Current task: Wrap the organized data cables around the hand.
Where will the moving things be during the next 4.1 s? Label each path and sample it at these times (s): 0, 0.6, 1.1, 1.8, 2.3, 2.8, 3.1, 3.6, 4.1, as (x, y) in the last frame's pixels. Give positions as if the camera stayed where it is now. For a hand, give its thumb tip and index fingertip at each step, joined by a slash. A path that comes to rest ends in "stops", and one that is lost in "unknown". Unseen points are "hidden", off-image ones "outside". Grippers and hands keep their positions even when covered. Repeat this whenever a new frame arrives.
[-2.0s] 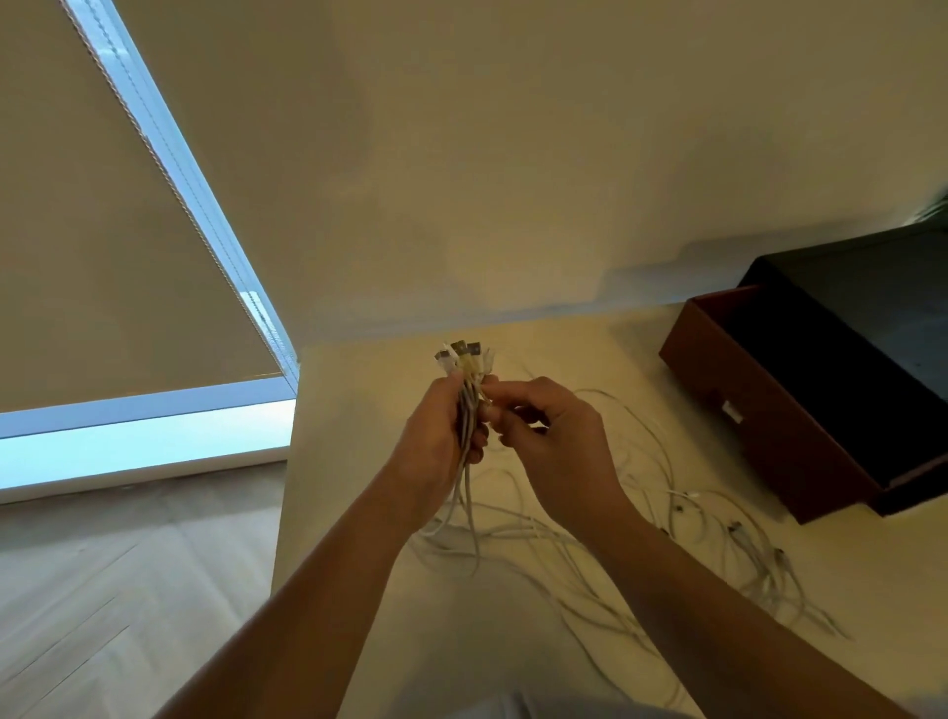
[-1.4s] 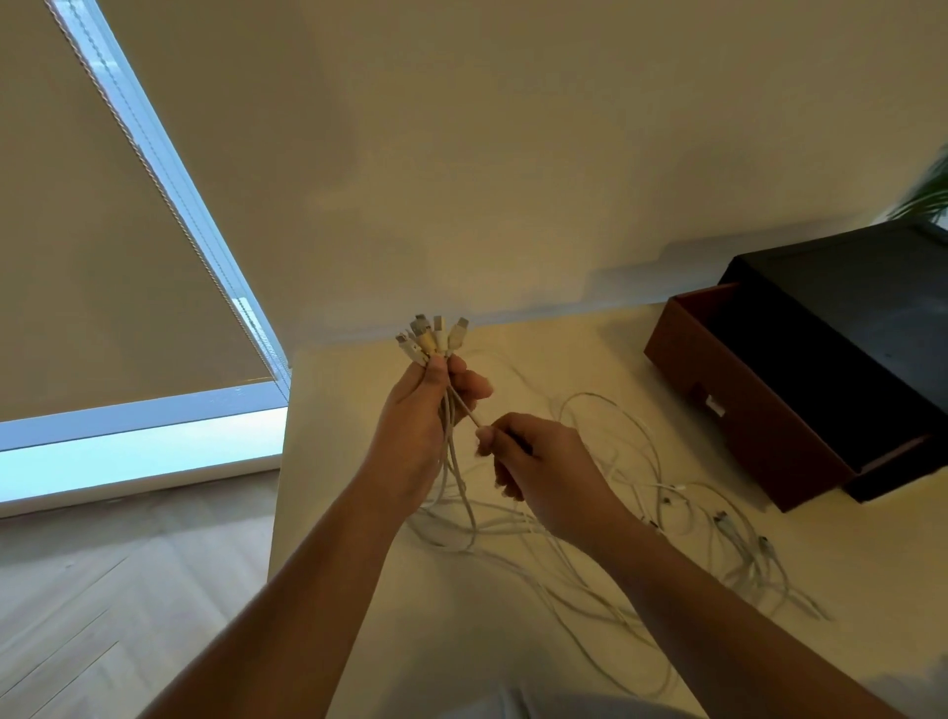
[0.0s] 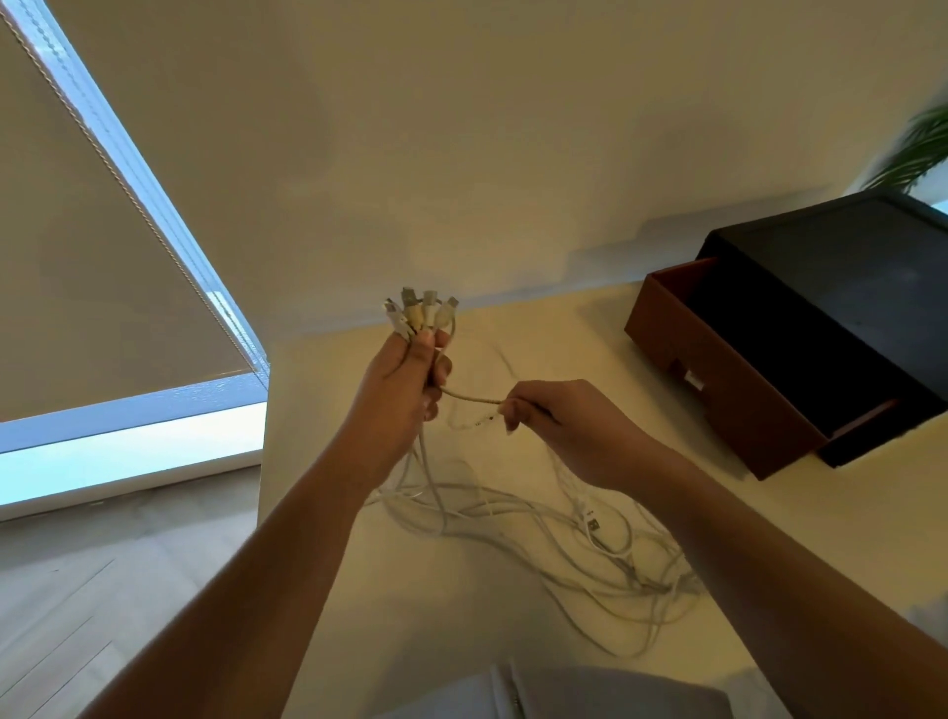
bundle of white data cables: (421, 437) (331, 427) (369, 473) (396, 463) (361, 445) (359, 469) (371, 479) (382, 478) (380, 476)
single white USB cable: (511, 371) (511, 371) (511, 371) (511, 371) (511, 371) (511, 371) (511, 371) (511, 371) (593, 394)
left hand: (423, 331)/(449, 344) (316, 291)/(344, 306) (426, 351)/(436, 374) (431, 333)/(449, 349) (374, 307)/(396, 322) (409, 360)/(422, 381) (419, 393)/(418, 422) (441, 381)/(447, 407) (433, 376)/(440, 401)
right hand: (505, 401)/(510, 431) (596, 413)/(599, 442) (559, 333)/(545, 347) (556, 387)/(555, 415) (622, 460)/(606, 472) (628, 491)/(641, 525) (670, 561)/(666, 535) (622, 498)/(624, 486) (623, 419)/(619, 431)

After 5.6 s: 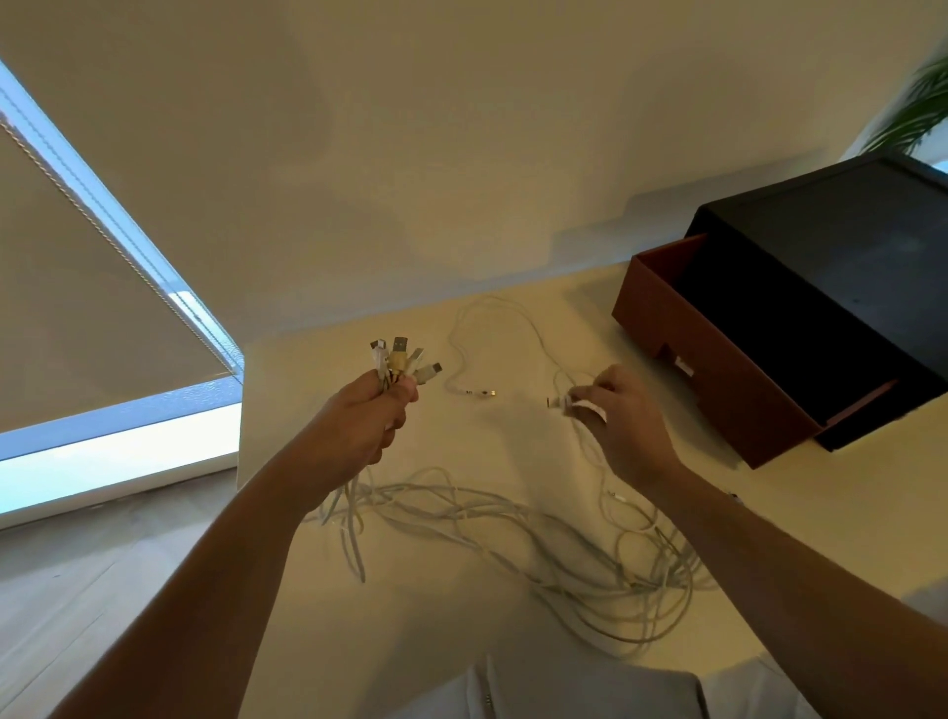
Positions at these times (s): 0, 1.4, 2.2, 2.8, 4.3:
bundle of white data cables: (358, 489) (422, 498) (281, 435) (359, 497) (299, 442)
single white USB cable: (560, 371) (423, 419) (484, 410) (507, 408) (519, 391)
left hand: (405, 376)/(416, 398) (389, 360)/(433, 385) (188, 289)/(234, 319) (361, 324)/(399, 351) (243, 264)/(280, 297)
right hand: (569, 409)/(571, 394) (446, 413)/(447, 441) (552, 407)/(561, 435) (526, 397)/(539, 430) (590, 410)/(585, 399)

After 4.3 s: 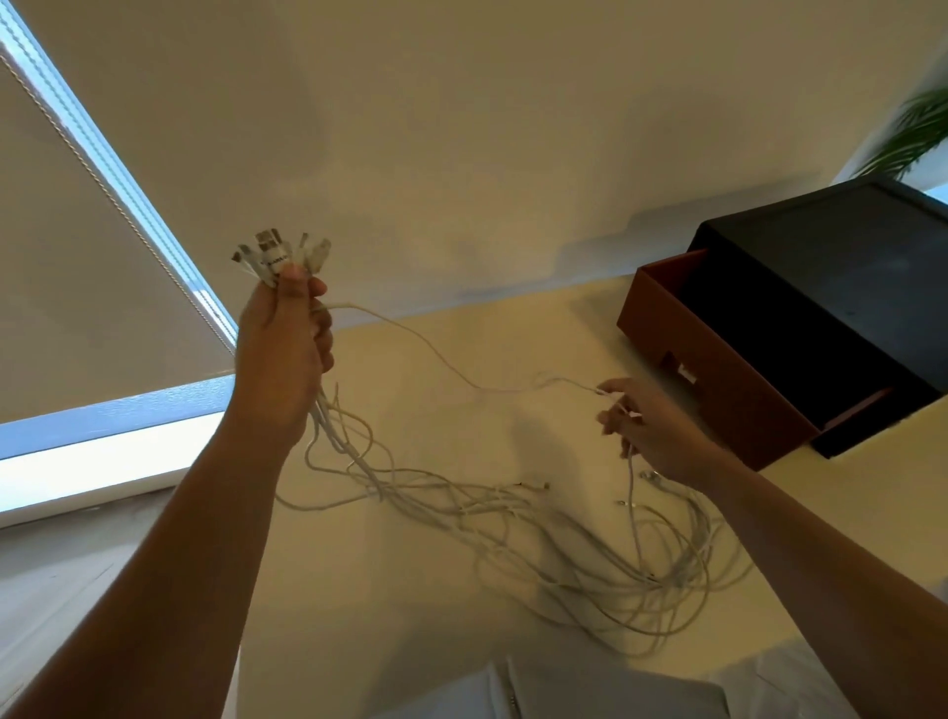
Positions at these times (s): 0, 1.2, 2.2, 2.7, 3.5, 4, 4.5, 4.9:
bundle of white data cables: (333, 427) (358, 480) (403, 481) (429, 495) (404, 489) (417, 497) (406, 495) (387, 480)
single white USB cable: (541, 383) (588, 372) (502, 397) (495, 426) (511, 405) (538, 420) (556, 392) (550, 388)
left hand: (288, 260)/(322, 291) (394, 339)/(408, 370) (442, 339)/(468, 373) (480, 373)/(504, 399) (457, 352)/(459, 379) (493, 406)/(511, 412) (497, 417)/(500, 419) (457, 377)/(464, 385)
right hand: (600, 410)/(595, 399) (601, 330)/(592, 365) (510, 345)/(488, 392) (489, 348)/(485, 373) (519, 372)/(498, 372) (527, 363)/(515, 371) (554, 332)/(521, 311) (588, 391)/(552, 395)

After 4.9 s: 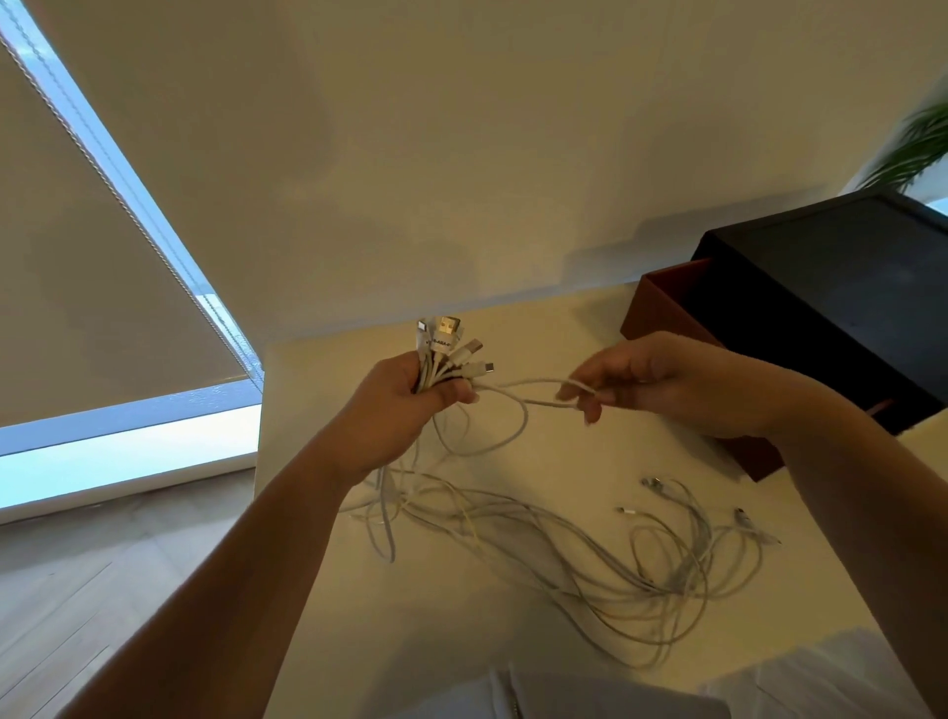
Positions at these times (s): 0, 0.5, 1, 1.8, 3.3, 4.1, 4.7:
bundle of white data cables: (393, 482) (391, 476) (368, 449) (369, 451) (426, 425) (384, 334) (371, 352)
single white USB cable: (555, 393) (560, 362) (610, 328) (565, 390) hidden hidden hidden
left hand: (463, 380)/(470, 389) (462, 367)/(467, 367) (402, 331)/(410, 332) (404, 334)/(419, 326) (446, 293)/(437, 340) (266, 160)/(298, 230) (284, 230)/(279, 281)
right hand: (593, 396)/(557, 400) (590, 417)/(561, 401) (643, 368)/(625, 368) (598, 437)/(594, 382) (484, 349)/(501, 244) (464, 386)/(459, 390) (586, 363)/(590, 347)

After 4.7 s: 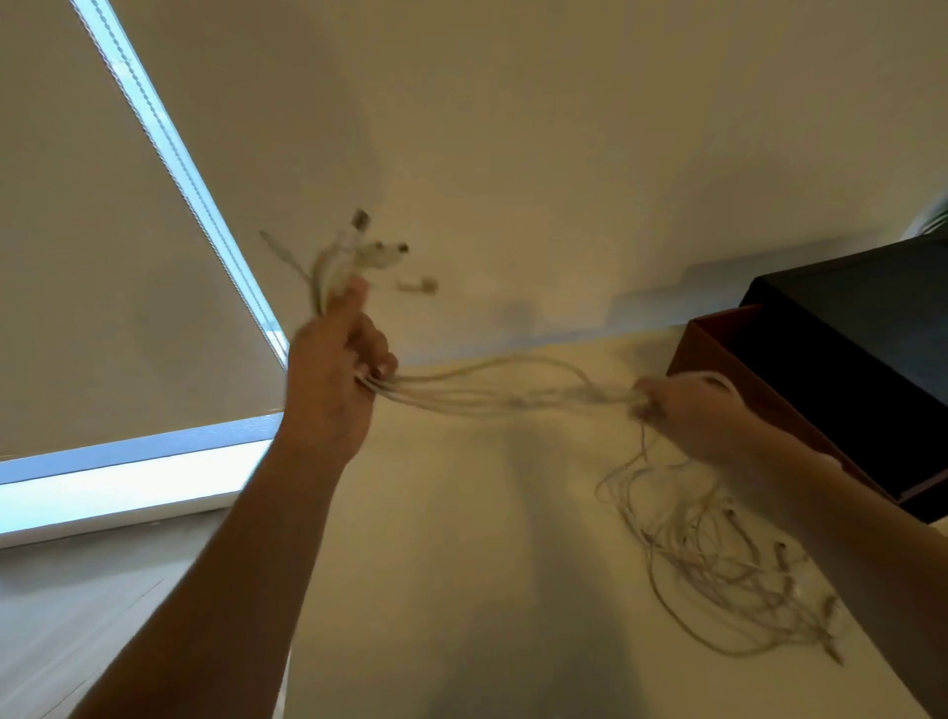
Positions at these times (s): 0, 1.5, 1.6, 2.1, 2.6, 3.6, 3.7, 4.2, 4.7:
bundle of white data cables: (430, 393) (458, 476) (449, 477) (384, 445) (381, 464) (426, 462) (418, 458) (389, 448) (391, 452)
left hand: (364, 285)/(361, 331) (498, 370)/(518, 410) (500, 392)/(508, 427) (330, 303)/(340, 334) (330, 326)/(353, 330) (399, 347)/(423, 340) (385, 327)/(399, 333) (326, 292)/(331, 318) (354, 299)/(381, 305)
right hand: (634, 408)/(639, 392) (533, 386)/(545, 401) (552, 369)/(552, 386) (684, 389)/(677, 411) (724, 425)/(721, 447) (650, 408)/(653, 438) (667, 413)/(666, 443) (710, 449)/(692, 460) (718, 416)/(707, 444)

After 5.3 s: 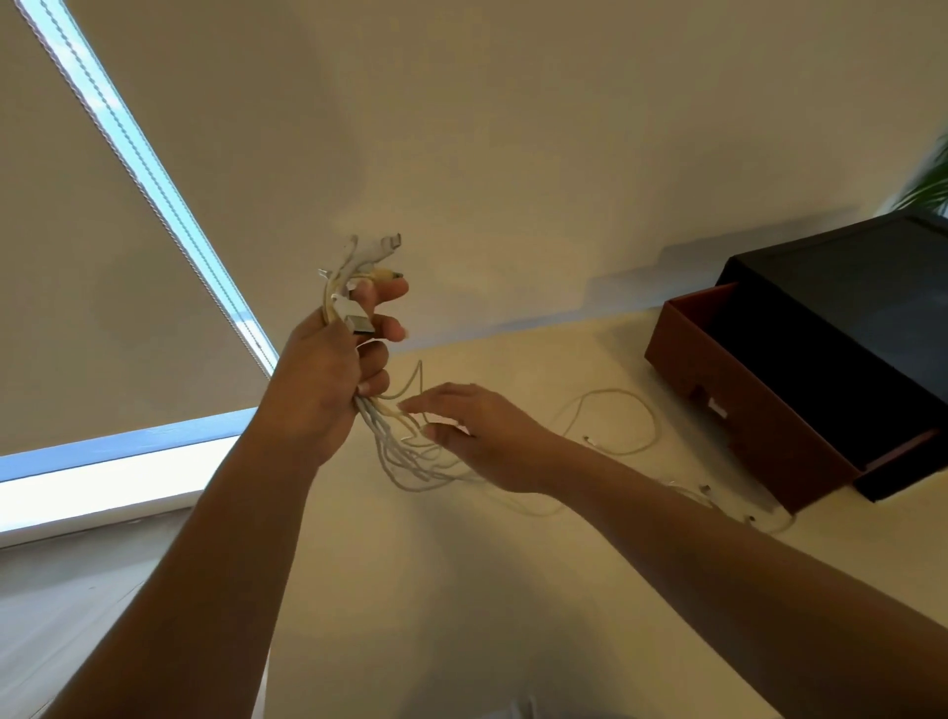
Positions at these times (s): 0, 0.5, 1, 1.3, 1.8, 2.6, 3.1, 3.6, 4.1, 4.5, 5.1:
bundle of white data cables: (397, 442) (371, 450) (407, 442) (408, 440) (412, 442) (382, 439) (368, 430) (408, 438) (395, 443) (386, 449) (389, 451)
left hand: (366, 277)/(405, 287) (334, 289)/(354, 324) (335, 258)/(347, 312) (319, 264)/(336, 322) (323, 267)/(337, 323) (276, 267)/(288, 325) (247, 258)/(257, 316) (310, 244)/(324, 307) (299, 257)/(307, 319) (282, 280)/(294, 337) (331, 287)/(324, 335)
right hand: (426, 424)/(403, 406) (491, 374)/(491, 395) (440, 389)/(441, 396) (459, 386)/(486, 395) (540, 389)/(557, 401) (664, 393)/(669, 409) (698, 394)/(688, 412) (461, 422)/(445, 396) (515, 376)/(508, 398) (604, 389)/(600, 412) (621, 395)/(617, 419)

